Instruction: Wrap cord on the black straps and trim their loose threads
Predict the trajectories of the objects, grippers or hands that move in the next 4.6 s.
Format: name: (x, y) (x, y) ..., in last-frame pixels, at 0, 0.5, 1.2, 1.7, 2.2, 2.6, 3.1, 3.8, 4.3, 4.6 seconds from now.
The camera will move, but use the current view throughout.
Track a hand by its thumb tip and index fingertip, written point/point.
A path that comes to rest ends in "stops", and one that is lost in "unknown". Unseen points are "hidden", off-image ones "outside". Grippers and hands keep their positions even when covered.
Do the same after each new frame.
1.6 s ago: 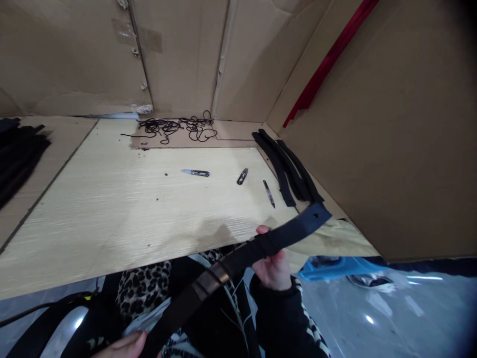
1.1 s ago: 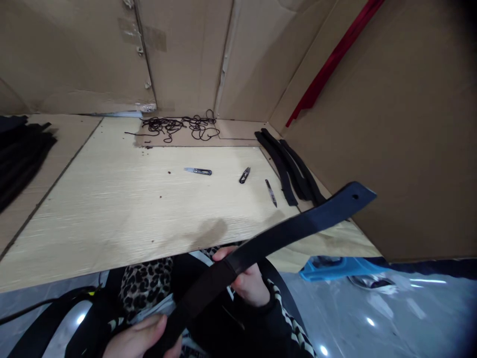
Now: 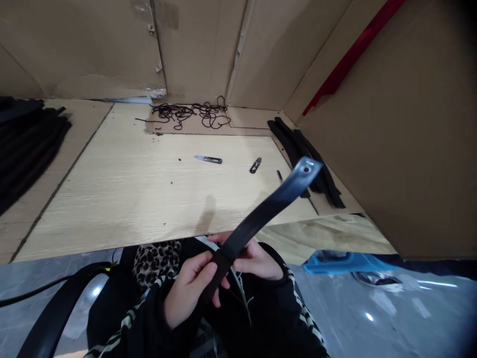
long black strap: (227, 253) (224, 251) (224, 249) (218, 248) (197, 240) (202, 247) (210, 245) (234, 248) (258, 241) (259, 241)
dark brown cord: (216, 272) (212, 277) (212, 276) (207, 268) (194, 264) (198, 267) (204, 271) (221, 263) (249, 250) (248, 251)
left hand: (218, 260)/(223, 273) (215, 260)/(221, 269) (220, 262)/(216, 272) (216, 258)/(219, 271) (199, 244)/(206, 255) (194, 240)/(211, 256) (207, 249)/(207, 257) (205, 257)/(221, 266) (230, 263)/(243, 273) (226, 258)/(248, 277)
right hand: (233, 264)/(210, 238) (224, 246)/(216, 246) (218, 252)/(219, 261) (214, 257)/(221, 265) (228, 256)/(228, 263) (237, 260)/(238, 269) (216, 282)/(207, 229) (246, 220)/(239, 227) (275, 207)/(265, 216) (274, 212)/(262, 220)

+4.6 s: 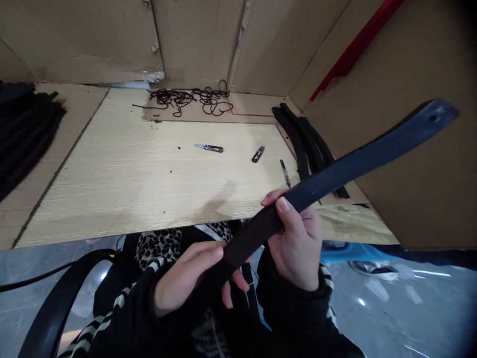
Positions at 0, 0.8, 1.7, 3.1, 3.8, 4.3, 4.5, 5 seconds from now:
long black strap: (261, 229) (284, 269) (250, 220) hidden (184, 261) (159, 227) (165, 232) (180, 242)
dark brown cord: (249, 239) (281, 271) (226, 238) (169, 245) (210, 267) (194, 218) (186, 207) (216, 244)
left hand: (226, 245)/(248, 264) (244, 295)/(247, 260) (234, 245)/(226, 221) unknown
right hand: (277, 199)/(264, 207) (368, 255)/(304, 245) (226, 224)/(233, 220) (325, 307)/(318, 334) (282, 235)/(285, 246) (276, 239)/(278, 256) (269, 224)/(265, 245) (262, 210)/(267, 224)

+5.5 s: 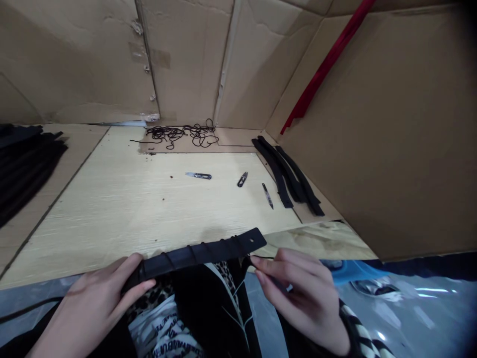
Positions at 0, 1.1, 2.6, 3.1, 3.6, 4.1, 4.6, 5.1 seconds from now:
long black strap: (160, 264) (191, 270) (168, 260) (165, 262) (162, 265) (177, 266) (179, 264) (197, 264)
dark brown cord: (191, 256) (174, 274) (164, 262) (162, 280) (159, 265) (181, 265) (181, 262) (181, 272)
left hand: (147, 279)/(141, 266) (174, 283)/(166, 284) (142, 283)/(142, 263) unknown
right hand: (258, 269)/(250, 263) (184, 291)/(183, 260) (267, 337)/outside (234, 275)/(236, 293) (233, 259)/(238, 274) (247, 269)/(241, 248) (227, 260)/(223, 236) (189, 283)/(186, 257)

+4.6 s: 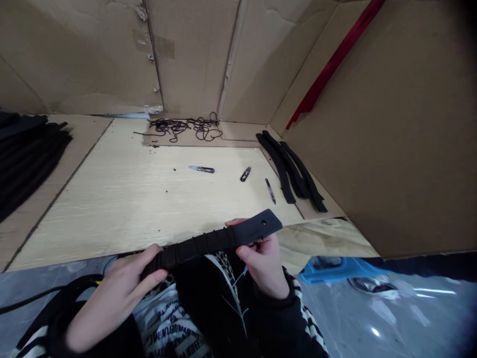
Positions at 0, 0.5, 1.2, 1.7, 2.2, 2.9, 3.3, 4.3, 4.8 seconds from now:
long black strap: (183, 252) (200, 253) (219, 266) (183, 239) (200, 324) (183, 254) (176, 247) (200, 261) (210, 265)
dark brown cord: (185, 251) (185, 260) (193, 269) (159, 245) (189, 318) (174, 254) (168, 249) (191, 263) (210, 265)
left hand: (168, 264)/(166, 258) (187, 265)/(185, 264) (198, 282)/(185, 260) (162, 262)/(159, 248) (178, 318)/(172, 302) (167, 269)/(163, 258) (162, 262)/(152, 254) (189, 274)/(175, 262) (198, 275)/(192, 274)
right hand: (231, 249)/(226, 227) (192, 269)/(189, 245) (227, 273)/(219, 265) (259, 290)/(250, 309) (252, 266)/(259, 282) (241, 270)/(236, 284) (242, 263)/(242, 284) (272, 272)/(279, 266) (269, 265)/(256, 245)

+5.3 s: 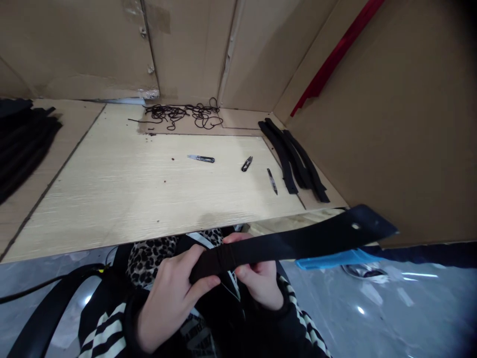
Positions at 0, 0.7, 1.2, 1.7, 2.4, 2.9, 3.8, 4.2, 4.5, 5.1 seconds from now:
long black strap: (231, 256) (235, 255) (233, 254) (230, 244) (231, 245) (229, 242) (230, 243) (233, 242) (232, 246) (228, 243)
dark brown cord: (216, 261) (220, 266) (224, 269) (225, 253) (225, 255) (224, 251) (222, 254) (224, 257) (224, 260) (219, 259)
left hand: (219, 270)/(209, 265) (221, 276)/(221, 274) (218, 260)/(240, 269) (228, 258)/(231, 260) (227, 261)/(235, 269) (231, 258)/(235, 264) (235, 260)/(230, 247) (228, 245)/(235, 259) (225, 248)/(238, 258) (218, 232)/(234, 261)
right hand: (233, 270)/(224, 241) (231, 274)/(218, 247) (246, 262)/(221, 243) (240, 245)/(218, 233) (241, 244)/(223, 233) (241, 242)/(224, 230) (238, 252)/(219, 237) (237, 253)/(222, 236) (236, 256)/(227, 248) (232, 249)/(227, 247)

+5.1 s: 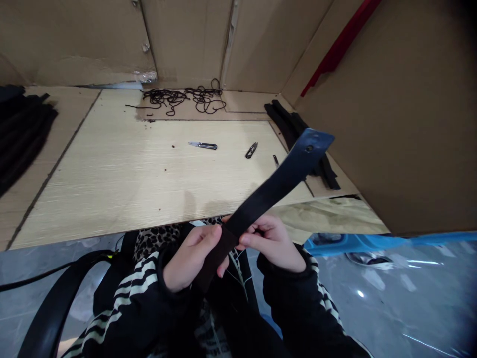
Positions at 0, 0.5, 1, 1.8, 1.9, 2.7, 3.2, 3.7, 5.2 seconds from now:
long black strap: (231, 231) (228, 227) (230, 229) (233, 228) (233, 227) (232, 219) (257, 228) (267, 236) (247, 225)
dark brown cord: (221, 247) (218, 245) (221, 245) (223, 246) (225, 246) (226, 238) (249, 235) (259, 239) (240, 237)
left hand: (220, 220)/(238, 248) (216, 220)/(231, 242) (224, 228)/(232, 228) (239, 237)/(226, 235) (231, 228)/(237, 233) (229, 221)/(236, 230) (258, 237)/(259, 247) (267, 244)/(266, 259) (235, 224)/(253, 240)
right hand: (235, 236)/(231, 234) (235, 236)/(230, 230) (243, 239)/(239, 240) (241, 233)/(243, 239) (241, 232)/(242, 233) (245, 230)/(247, 233) (274, 174)/(286, 182) (377, 78)/(350, 154) (251, 115)/(271, 121)

